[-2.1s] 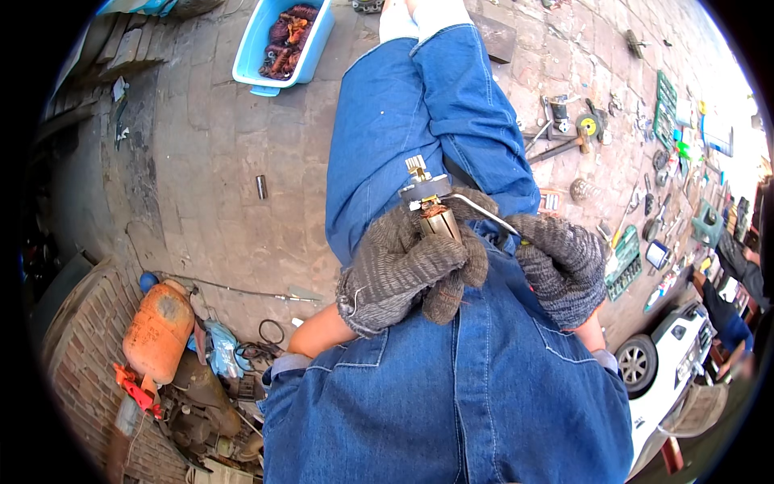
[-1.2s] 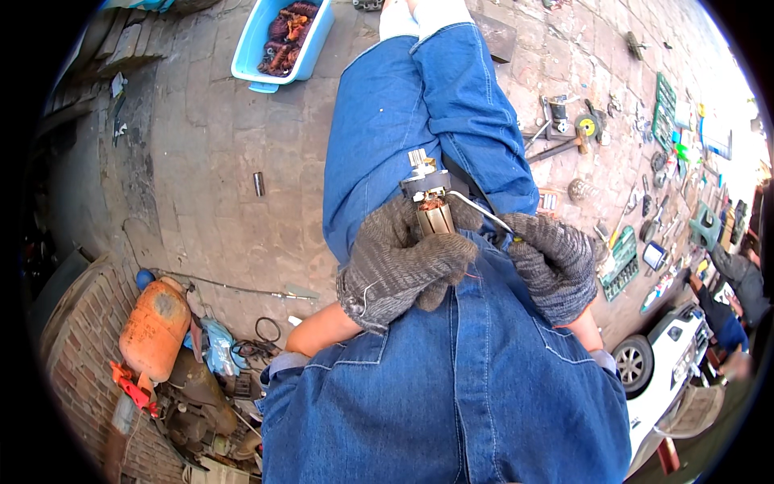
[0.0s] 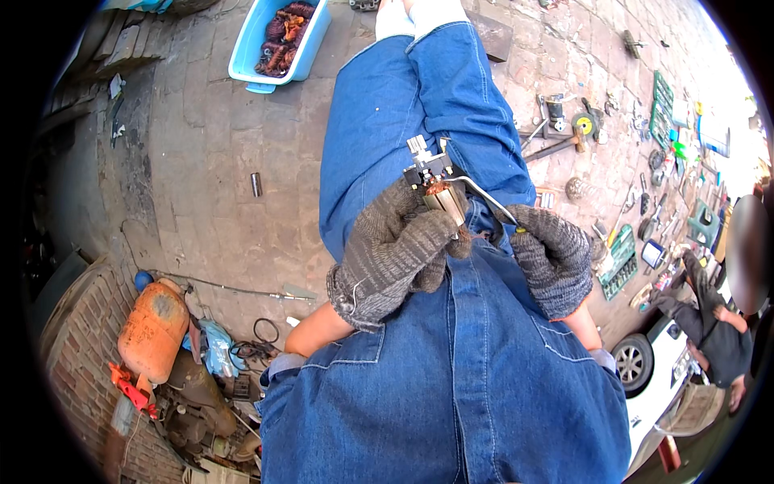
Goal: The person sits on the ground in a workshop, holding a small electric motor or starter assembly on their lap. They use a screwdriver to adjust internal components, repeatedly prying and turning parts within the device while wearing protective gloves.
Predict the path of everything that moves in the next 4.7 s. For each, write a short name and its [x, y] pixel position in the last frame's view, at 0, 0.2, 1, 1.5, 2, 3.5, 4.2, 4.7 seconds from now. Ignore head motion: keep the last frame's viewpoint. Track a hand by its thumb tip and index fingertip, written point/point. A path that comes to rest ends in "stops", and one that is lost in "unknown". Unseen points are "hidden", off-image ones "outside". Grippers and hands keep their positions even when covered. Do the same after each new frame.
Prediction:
small motor armature with gear and copper windings: [434, 180] [435, 180] [432, 198] [428, 208] [435, 213] [439, 200] [435, 191] [427, 188]
bent screwdriver with black and yellow handle: [510, 218] [508, 219] [511, 235] [503, 237] [500, 241] [514, 233] [500, 231] [488, 231]
left hand: [446, 219]/[453, 196] [449, 215]/[450, 192] [452, 246]/[454, 209] [458, 254]/[450, 222] [462, 256]/[456, 229] [471, 259]/[454, 211] [470, 237]/[453, 202] [473, 219]/[472, 224]
right hand: [510, 245]/[512, 215] [510, 245]/[510, 213] [514, 260]/[508, 230] [511, 259]/[497, 240] [510, 257]/[491, 249] [519, 255]/[513, 229] [501, 250]/[489, 229] [498, 245]/[478, 237]

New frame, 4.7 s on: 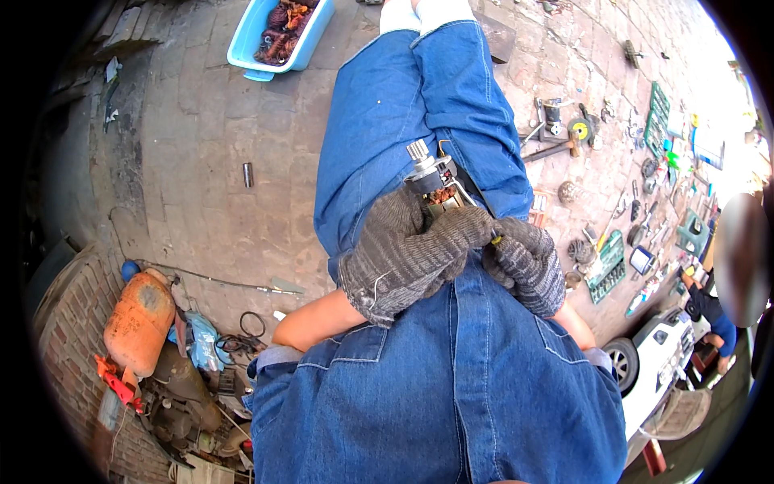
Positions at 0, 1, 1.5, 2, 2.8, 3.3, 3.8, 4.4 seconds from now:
small motor armature with gear and copper windings: [434, 184] [440, 193] [439, 195] [450, 221] [440, 212] [432, 183] [470, 208] [478, 205]
bent screwdriver with black and yellow handle: [490, 230] [515, 225] [507, 227] [511, 240] [501, 240] [525, 223] [502, 162] [490, 144]
left hand: [481, 217]/[478, 222] [477, 232]/[471, 235] [473, 237]/[468, 242] [461, 285]/[482, 267] [448, 265]/[469, 261] [477, 221]/[462, 225] [501, 273]/[477, 233] [506, 277]/[495, 227]
right hand: [500, 245]/[479, 236] [522, 249]/[519, 221] [510, 250]/[510, 223] [513, 260]/[507, 237] [508, 254]/[492, 247] [524, 243]/[513, 227] [497, 210]/[479, 162] [515, 205]/[457, 159]

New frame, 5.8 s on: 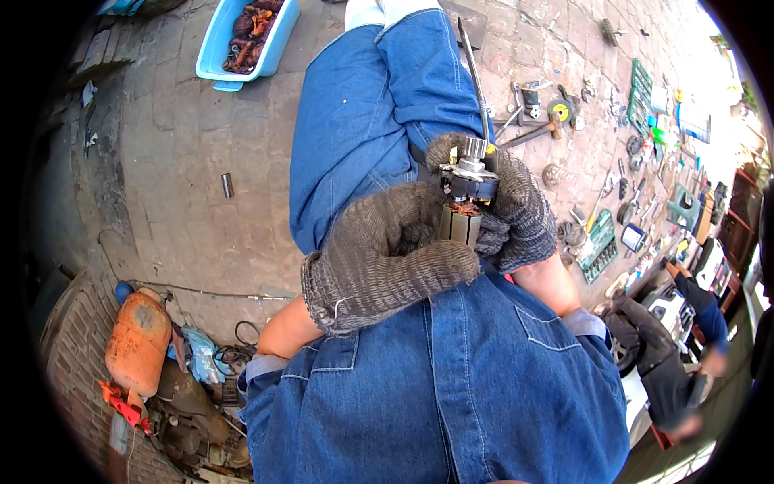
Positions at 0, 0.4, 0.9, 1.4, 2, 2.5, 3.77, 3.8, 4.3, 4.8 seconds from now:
small motor armature with gear and copper windings: [467, 192] [471, 218] [471, 220] [465, 204] [466, 201] [452, 193] [437, 181] [438, 181] [432, 187] [439, 185]
bent screwdriver with black and yellow handle: [486, 132] [490, 151] [489, 153] [481, 148] [574, 209] [518, 230] [507, 230] [508, 231] [489, 244] [501, 163]
left hand: [479, 268]/[475, 216] [476, 293]/[462, 237] [485, 291]/[464, 230] [488, 272]/[456, 200] [467, 266]/[440, 194] [459, 255]/[427, 191] [454, 253]/[420, 178] [454, 253]/[420, 177] [468, 260]/[429, 176] [463, 232]/[423, 179]
right hand: [507, 183]/[445, 156] [488, 201]/[447, 172] [504, 205]/[457, 168] [474, 202]/[452, 158] [576, 225]/[542, 188] [520, 243]/[508, 226] [497, 250]/[502, 219] [496, 251]/[502, 219] [489, 270]/[486, 235] [451, 224]/[465, 180]

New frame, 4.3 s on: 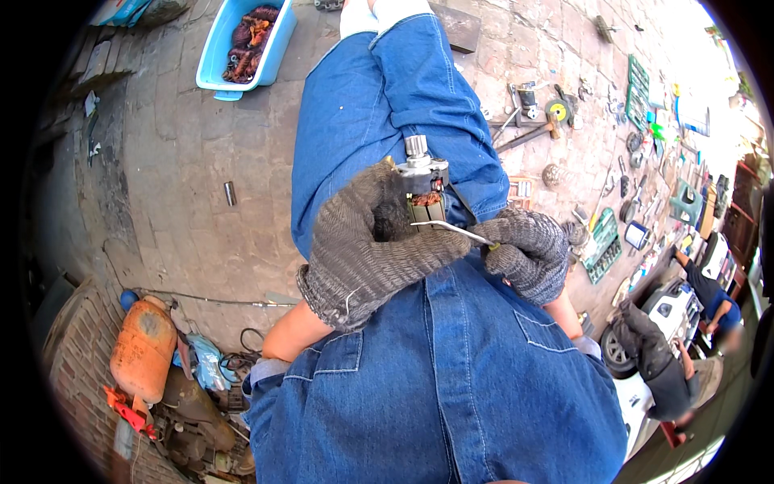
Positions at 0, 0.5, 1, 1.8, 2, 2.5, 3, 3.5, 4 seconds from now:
small motor armature with gear and copper windings: [423, 185] [430, 183] [433, 169] [386, 135] [352, 122] [342, 85] [347, 57] [374, 56] [429, 103]
bent screwdriver with black and yellow handle: [484, 241] [491, 159] [495, 147] [521, 128] [568, 100] hidden hidden hidden [516, 143]
left hand: [460, 255]/[421, 175] [456, 228]/[414, 178] [450, 211]/[415, 165] [401, 172]/[380, 142] [366, 156]/[354, 132] [350, 102]/[349, 99] [357, 67]/[346, 69] [385, 71]/[377, 66] [444, 149]/[432, 103]
right hand: [484, 267]/[481, 233] [443, 220]/[456, 178] [455, 177]/[460, 157] [491, 161]/[477, 152] [554, 100]/[544, 98] [475, 41]/[473, 45] [473, 36]/[472, 42] [490, 30]/[486, 38] [517, 162]/[508, 145]

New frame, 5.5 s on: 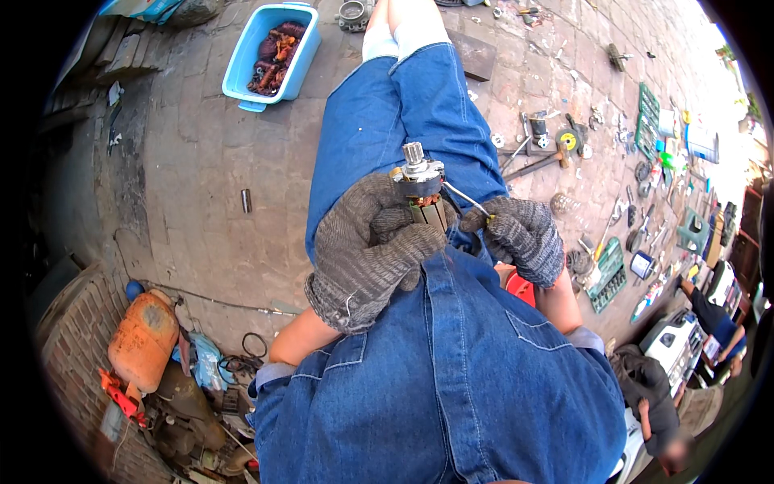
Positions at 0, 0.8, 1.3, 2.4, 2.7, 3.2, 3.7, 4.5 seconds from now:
small motor armature with gear and copper windings: [421, 189] [422, 172] [428, 182] [429, 184] [436, 189] [447, 195] [408, 181] [411, 227]
bent screwdriver with black and yellow handle: [484, 211] [498, 209] [497, 213] [530, 198] [502, 173] [483, 164] [522, 166] [482, 177]
left hand: [434, 237]/[412, 189] [434, 209]/[418, 171] [438, 233]/[416, 183] [442, 241]/[416, 188] [450, 247]/[417, 187] [455, 251]/[426, 198] [417, 229]/[415, 171] [400, 250]/[436, 214]
right hand: [493, 221]/[472, 225] [506, 220]/[479, 226] [500, 227]/[487, 216] [529, 230]/[500, 222] [472, 214]/[466, 191] [463, 197]/[458, 180] [491, 195]/[484, 183] [457, 239]/[441, 181]

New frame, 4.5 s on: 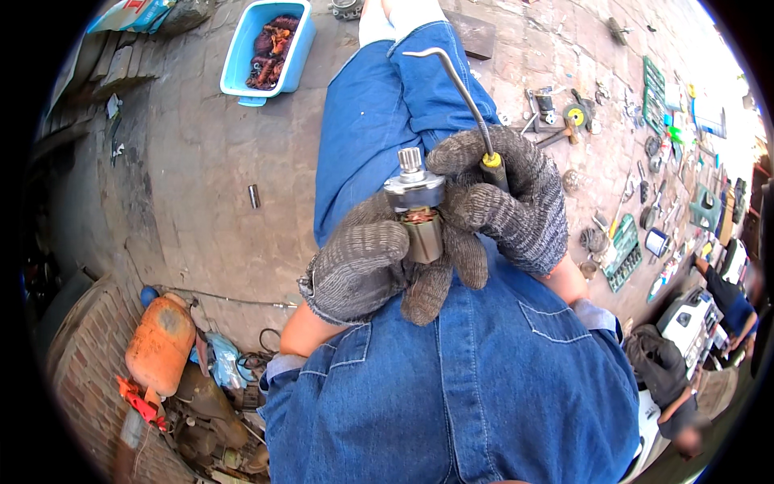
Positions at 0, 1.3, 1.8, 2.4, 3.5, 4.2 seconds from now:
small motor armature with gear and copper windings: [417, 203] [418, 209] [410, 203] [420, 234] [397, 228] [395, 231]
bent screwdriver with black and yellow handle: [487, 144] [506, 229] [489, 237] [526, 245] [491, 251] [489, 255]
left hand: [406, 227]/[443, 189] [456, 252]/[456, 191] [449, 241]/[452, 216] [451, 279]/[484, 213] [422, 279]/[471, 196] [443, 279]/[480, 196]
right hand: [465, 211]/[446, 153] [511, 245]/[499, 217] [488, 255]/[482, 223] [512, 267]/[504, 245] [489, 262]/[489, 241] [490, 264]/[487, 244]

